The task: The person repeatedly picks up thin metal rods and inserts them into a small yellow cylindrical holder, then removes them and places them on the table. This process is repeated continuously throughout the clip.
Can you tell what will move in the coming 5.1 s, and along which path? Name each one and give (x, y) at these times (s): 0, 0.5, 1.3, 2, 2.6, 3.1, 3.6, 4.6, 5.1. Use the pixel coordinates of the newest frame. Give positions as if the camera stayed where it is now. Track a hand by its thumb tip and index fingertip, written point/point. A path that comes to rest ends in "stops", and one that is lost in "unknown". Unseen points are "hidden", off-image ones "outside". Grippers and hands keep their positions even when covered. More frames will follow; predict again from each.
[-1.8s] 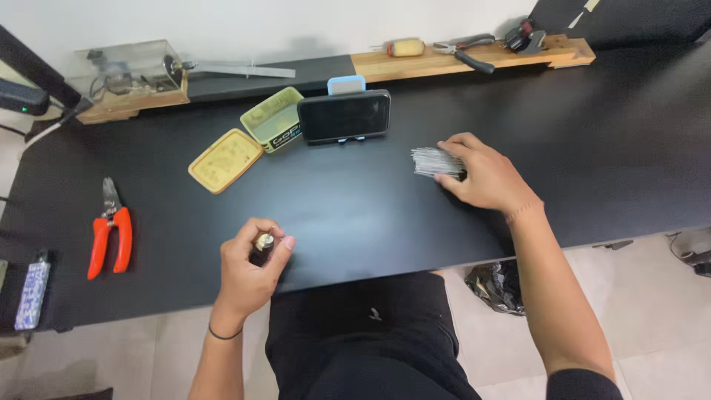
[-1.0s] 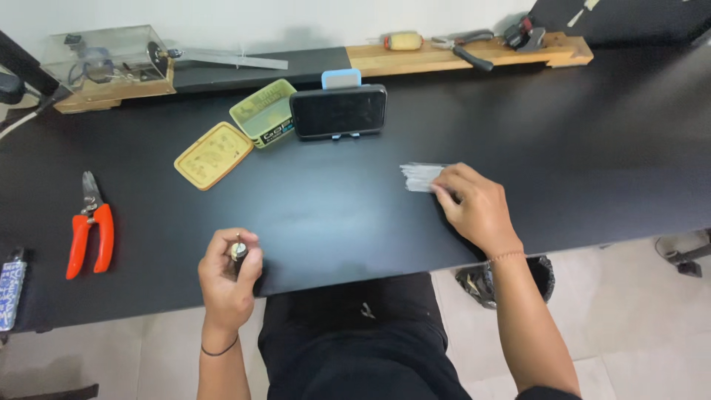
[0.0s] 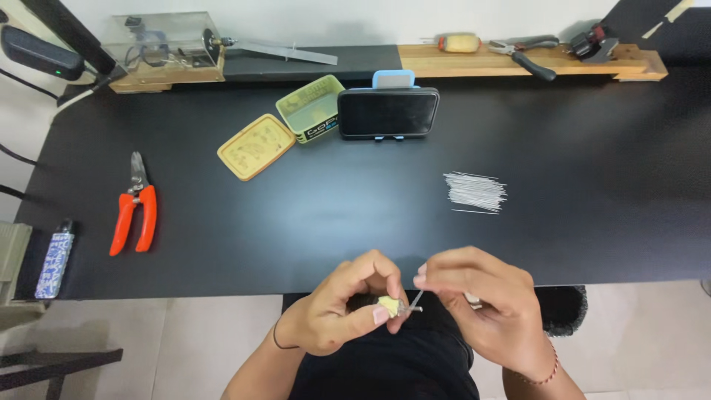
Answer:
black-handled mandrel tool with yellow tip: (384, 304) (377, 308) (374, 283) (373, 272) (376, 270) (380, 273) (381, 273) (384, 267) (386, 264)
yellow cylindrical winding tool: (473, 299) (468, 302) (461, 306) (427, 260) (406, 265) (410, 271) (409, 268) (414, 266) (412, 262)
thin metal rod: (416, 300) (386, 306) (389, 278) (389, 267) (383, 272) (385, 280) (385, 266) (389, 245) (390, 254)
left hand: (388, 307)/(391, 295) (382, 309)/(387, 301) (383, 294)/(396, 278) (382, 286)/(386, 267) (384, 276)/(384, 264) (386, 280)/(396, 261) (382, 276)/(403, 252) (378, 269)/(408, 256) (378, 256)/(378, 269)
right hand: (433, 279)/(420, 282) (415, 289)/(403, 299) (413, 288)/(405, 293) (420, 278)/(431, 261) (420, 273)/(414, 257) (413, 281)/(419, 268) (415, 283)/(413, 251) (427, 244)/(411, 279) (424, 240)/(434, 284)

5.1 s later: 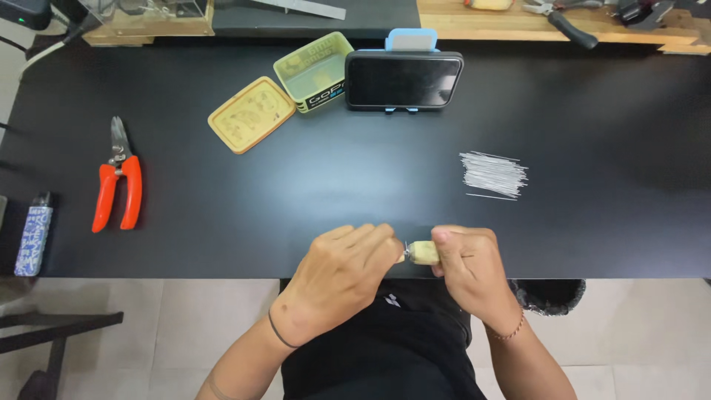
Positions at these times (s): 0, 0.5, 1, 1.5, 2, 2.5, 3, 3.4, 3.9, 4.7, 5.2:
black-handled mandrel tool with yellow tip: (398, 256) (375, 243) (356, 232) (397, 293) (395, 298) (395, 298) (383, 254) (387, 253) (394, 256) (402, 252) (393, 249)
yellow cylindrical winding tool: (424, 252) (498, 211) (494, 245) (490, 290) (484, 293) (482, 294) (462, 267) (446, 247) (429, 253) (430, 247) (423, 244)
thin metal rod: (407, 251) (364, 172) (329, 108) stops
thin metal rod: hidden hidden hidden (424, 290) (417, 301) (414, 300) (413, 257) (411, 253) (414, 277) (413, 255) (405, 249)
left hand: (389, 246)/(389, 260) (345, 215)/(344, 203) (362, 240)/(354, 228) (401, 297)/(405, 286) (404, 306)/(405, 295) (399, 301)/(405, 292) (391, 263)/(400, 249) (395, 264)/(401, 249) (399, 266)/(401, 252) (397, 255)/(420, 233) (395, 253)/(410, 239)
right hand: (441, 230)/(446, 275) (489, 222)/(475, 192) (512, 193)/(509, 194) (449, 265)/(433, 274) (445, 270)/(422, 286) (448, 273)/(421, 287) (425, 286)/(408, 259) (444, 267)/(453, 246) (435, 261)/(436, 239) (437, 248)/(430, 233) (423, 258)/(434, 245)

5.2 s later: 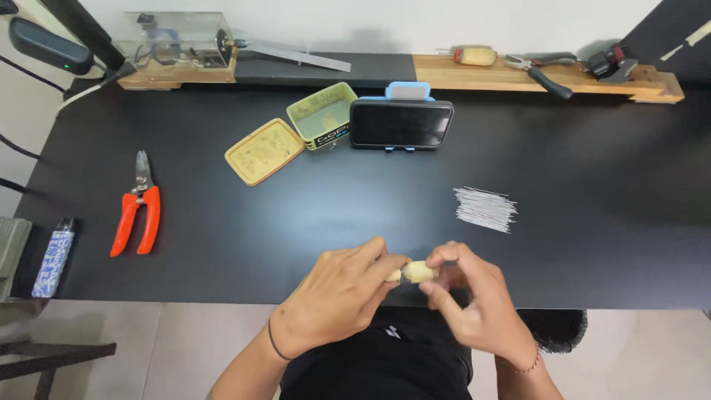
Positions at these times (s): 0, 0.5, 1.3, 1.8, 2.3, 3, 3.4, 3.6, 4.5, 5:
black-handled mandrel tool with yellow tip: (392, 276) (386, 268) (365, 254) (405, 305) (403, 307) (392, 271) (398, 270) (401, 271) (409, 273) (403, 270)
yellow cylindrical winding tool: (420, 271) (436, 259) (523, 245) (507, 270) (484, 302) (453, 267) (439, 266) (432, 269) stops
thin metal rod: (403, 274) (401, 263) (334, 167) stops
thin metal rod: hidden hidden hidden (426, 315) (422, 311) (419, 275) (422, 270) (419, 274) stops
left hand: (394, 280)/(408, 266) (388, 279)/(381, 269) (372, 266)/(367, 253) (412, 313)/(414, 302) (410, 316)/(412, 305) (395, 281)/(406, 267) (405, 280)/(413, 267) (408, 281)/(412, 270) (402, 276)/(429, 258) (402, 272)/(418, 259)
right hand: (421, 285)/(431, 272) (430, 273)/(432, 254) (498, 226)/(495, 225) (452, 287)/(435, 296) (449, 286)/(427, 294) (462, 273)/(439, 274) (447, 279)/(445, 259) (448, 273)/(439, 270) (448, 263)/(433, 249) (438, 273)/(437, 266)

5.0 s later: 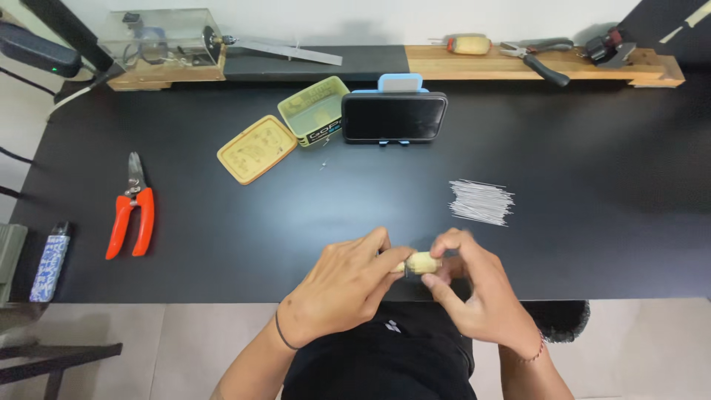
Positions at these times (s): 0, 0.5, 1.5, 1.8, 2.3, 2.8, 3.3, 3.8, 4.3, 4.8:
black-handled mandrel tool with yellow tip: (396, 267) (386, 259) (360, 242) (360, 249) (396, 310) (394, 310) (389, 284) (387, 273) (394, 272) (397, 273)
yellow cylindrical winding tool: (423, 263) (438, 249) hidden hidden (476, 310) (472, 308) (457, 286) (443, 267) (424, 268) (425, 269)
thin metal rod: (405, 269) (400, 255) (325, 167) stops
thin metal rod: hidden hidden (475, 221) (478, 225) (424, 305) (416, 298) (417, 278) (412, 272) (411, 272) (407, 275)
left hand: (395, 269)/(411, 255) (389, 269)/(384, 253) (367, 252)/(360, 240) (372, 258)/(361, 240) (402, 317)/(406, 304) (398, 317)/(403, 304) (399, 294)/(413, 285) (395, 283)/(401, 271) (400, 281)/(403, 269) (399, 276)/(419, 255)
right hand: (431, 268)/(430, 261) (433, 264)/(430, 245) (490, 234)/(489, 234) (485, 234)/(485, 236) (440, 287)/(423, 300) (436, 287)/(420, 300) (428, 294)/(414, 295) (437, 283)/(449, 260) (434, 277)/(428, 259) (427, 281)/(431, 268)

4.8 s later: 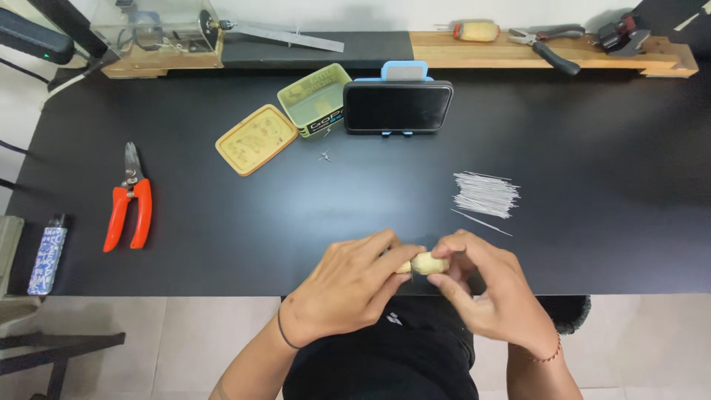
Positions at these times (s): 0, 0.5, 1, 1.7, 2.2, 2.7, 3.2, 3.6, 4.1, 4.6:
black-handled mandrel tool with yellow tip: (401, 267) (397, 262) (396, 261) (325, 204) (342, 232) (353, 242) (390, 294) (399, 304) (394, 282) (391, 269)
yellow cylindrical winding tool: (430, 263) (427, 258) (426, 257) hidden hidden hidden (499, 294) (488, 300) (474, 308) (445, 262)
thin metal rod: (414, 272) (410, 274) (410, 256) (356, 148) stops
thin metal rod: (479, 221) (479, 221) (479, 221) (474, 218) (473, 222) (472, 225) (445, 271) (417, 306) (418, 286) (417, 267)
left hand: (403, 270)/(424, 249) (400, 267)/(406, 256) (401, 266)/(399, 251) (319, 215)/(317, 206) (351, 241)/(339, 229) (368, 251)/(351, 241) (393, 302)/(395, 283) (404, 313)/(406, 300) (405, 293)/(413, 281) (402, 279)/(405, 265)
right hand: (432, 275)/(436, 262) (430, 268)/(437, 253) (427, 256)/(430, 247) (480, 230)/(479, 219) (488, 235)/(487, 231) (486, 235)/(486, 236) (462, 267)/(450, 266) (443, 281)/(426, 296) (430, 293)/(421, 291) (449, 281)/(458, 252)

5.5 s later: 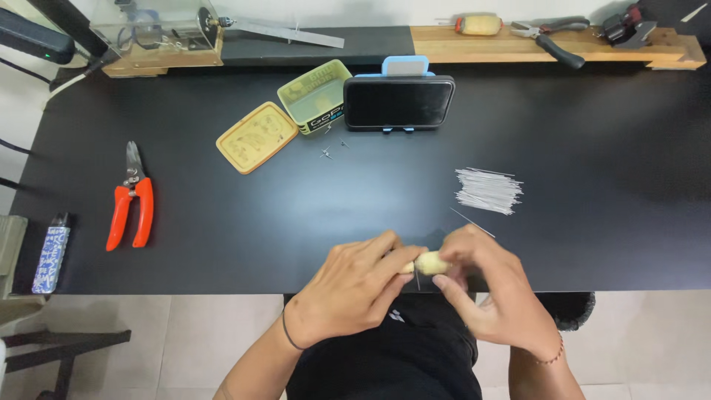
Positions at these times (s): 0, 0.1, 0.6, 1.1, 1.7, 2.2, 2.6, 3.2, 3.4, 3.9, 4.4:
black-handled mandrel tool with yellow tip: (404, 268) (402, 267) (401, 262) (404, 264) (336, 207) (332, 215) (381, 292) (395, 310) (393, 298) (383, 268) (389, 264)
yellow cylindrical winding tool: (432, 263) (432, 263) (431, 258) (433, 260) (454, 273) (473, 286) (489, 296) (469, 280) (462, 274) (446, 261) (431, 259)
thin metal rod: (418, 279) (416, 283) (414, 256) (418, 257) (371, 190) (341, 145) stops
thin metal rod: (472, 222) (472, 222) (472, 222) (472, 222) (469, 220) (425, 278) (430, 276) (411, 310) (411, 300) (408, 271) (407, 266)
left hand: (407, 272)/(423, 251) (406, 275)/(415, 258) (404, 267)/(399, 258) (405, 260)/(399, 258) (337, 216)/(334, 211) (340, 221)/(329, 210) (386, 295)/(385, 275) (400, 317)/(403, 304) (400, 312)/(407, 296) (394, 282)/(397, 266) (397, 276)/(405, 260)
right hand: (437, 269)/(442, 250) (432, 271)/(435, 257) (432, 258)/(434, 249) (438, 248)/(442, 262) (487, 235)/(474, 225) (427, 299)/(437, 273) (444, 279)/(440, 269) (433, 290)/(419, 300) (433, 288)/(420, 296) (451, 274)/(446, 261) (438, 271)/(442, 238)

